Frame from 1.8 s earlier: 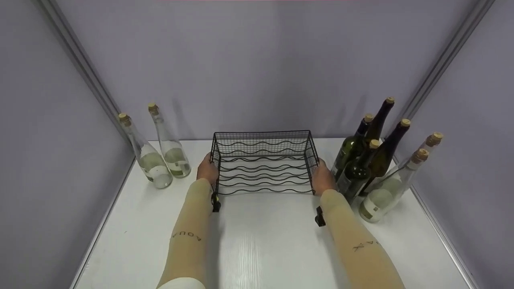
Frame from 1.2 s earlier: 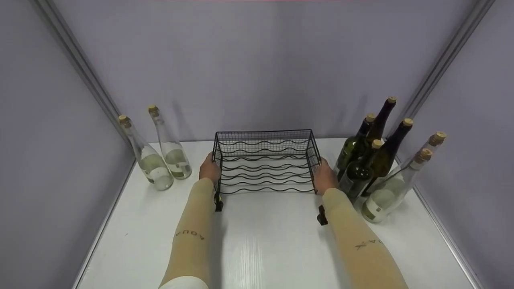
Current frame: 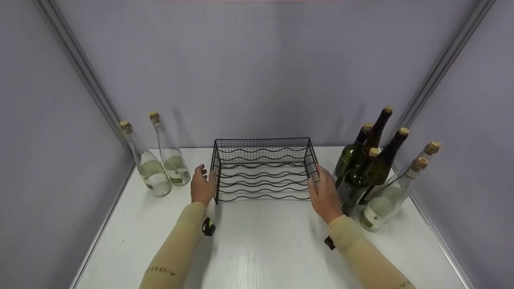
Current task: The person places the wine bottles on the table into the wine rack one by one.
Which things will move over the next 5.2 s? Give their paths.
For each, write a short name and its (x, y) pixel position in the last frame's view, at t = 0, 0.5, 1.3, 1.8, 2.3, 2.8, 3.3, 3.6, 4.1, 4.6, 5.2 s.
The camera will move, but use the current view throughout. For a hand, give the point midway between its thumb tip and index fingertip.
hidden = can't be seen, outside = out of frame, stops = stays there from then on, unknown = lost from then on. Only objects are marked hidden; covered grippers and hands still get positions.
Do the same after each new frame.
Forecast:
green wine bottle with cream label: (354, 185) (354, 185) (352, 186) (352, 187) (346, 191) (333, 197) (312, 201) (297, 204) (290, 204) stops
left hand: (207, 168) (204, 209) (206, 219) (206, 221) (207, 222) (207, 221) (214, 219) (217, 218) (226, 212) (234, 213) (234, 213)
right hand: (313, 171) (369, 169) (360, 165) (358, 167) (350, 173) (336, 179) (311, 186) (294, 193) (285, 206) (284, 215) (286, 214)

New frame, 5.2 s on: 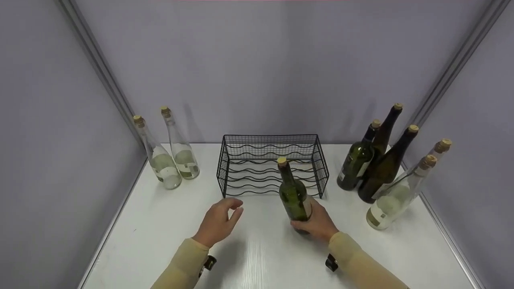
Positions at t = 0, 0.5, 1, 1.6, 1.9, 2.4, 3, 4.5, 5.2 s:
green wine bottle with cream label: (294, 197) (294, 201) (287, 215) (281, 229) (280, 234) (280, 235) (277, 224) (251, 201) (242, 182)
left hand: (241, 207) (248, 211) (262, 214) (264, 232) (266, 240) (265, 241) (264, 239) (245, 219) (241, 201)
right hand: (292, 209) (301, 212) (304, 222) (301, 231) (300, 235) (299, 237) (299, 205) (324, 167) (323, 166)

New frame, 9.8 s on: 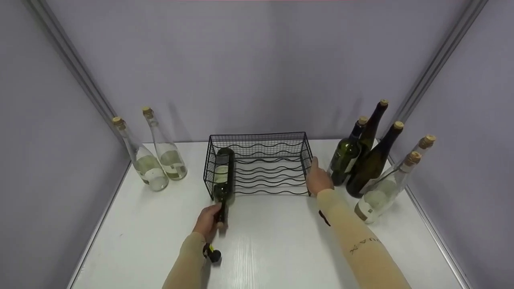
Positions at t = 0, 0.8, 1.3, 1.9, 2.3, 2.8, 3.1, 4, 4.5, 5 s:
left hand: (222, 205) (223, 206) (223, 205) (222, 204) (222, 205) (208, 199) (198, 181) (205, 162) (207, 168) (207, 170)
right hand: (311, 164) (311, 164) (312, 164) (311, 163) (310, 163) (339, 146) (359, 135) (356, 129) (357, 132) (353, 135)

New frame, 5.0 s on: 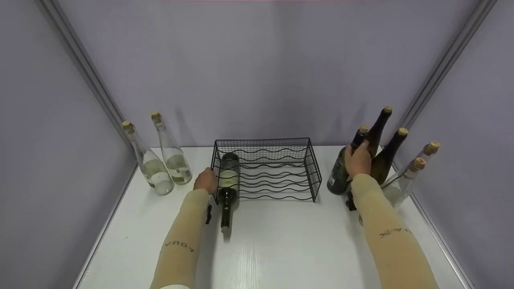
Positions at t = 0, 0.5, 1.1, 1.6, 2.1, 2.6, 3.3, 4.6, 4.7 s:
green wine bottle with teal neck band: (345, 163) (342, 168) (343, 177) (342, 185) (341, 186) (341, 185) (341, 185) (335, 186) (333, 188)
right hand: (357, 141) (351, 147) (346, 160) (344, 170) (343, 175) (336, 188) (335, 191) (331, 195) (328, 196)

